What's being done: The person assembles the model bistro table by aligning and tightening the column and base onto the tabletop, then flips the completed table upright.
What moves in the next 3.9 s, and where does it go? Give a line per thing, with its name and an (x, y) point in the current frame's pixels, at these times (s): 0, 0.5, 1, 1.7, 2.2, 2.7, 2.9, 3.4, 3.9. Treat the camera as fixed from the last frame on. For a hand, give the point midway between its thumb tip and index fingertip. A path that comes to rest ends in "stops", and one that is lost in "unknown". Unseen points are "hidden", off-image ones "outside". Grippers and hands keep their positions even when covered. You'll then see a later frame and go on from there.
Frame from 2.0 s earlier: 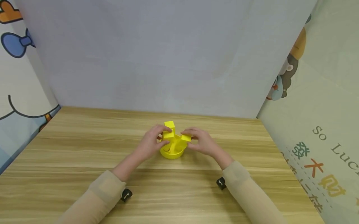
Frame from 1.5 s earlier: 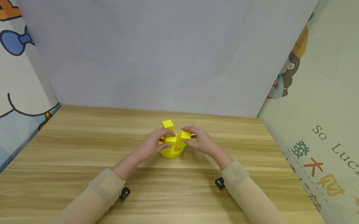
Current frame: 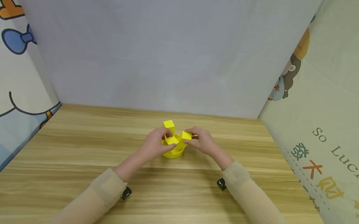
yellow square-footed table leg: (172, 144) (167, 145) (166, 144) (166, 145) (164, 142) (164, 141) (164, 141) (166, 140) (167, 139)
left hand: (172, 140) (168, 141) (167, 138) (165, 141) (163, 137) (165, 134) stops

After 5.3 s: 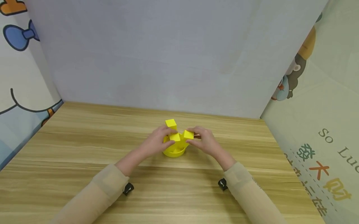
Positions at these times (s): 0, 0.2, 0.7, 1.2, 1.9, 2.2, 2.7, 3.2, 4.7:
right hand: (184, 135) (184, 135) (184, 135) (184, 135) (184, 135) (184, 135) (184, 135) (184, 135) (184, 148)

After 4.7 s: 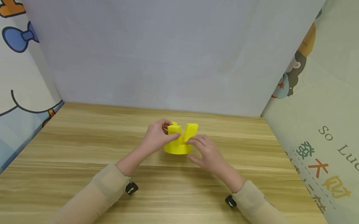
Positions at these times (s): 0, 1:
left hand: (174, 130) (172, 139)
right hand: (184, 148) (191, 139)

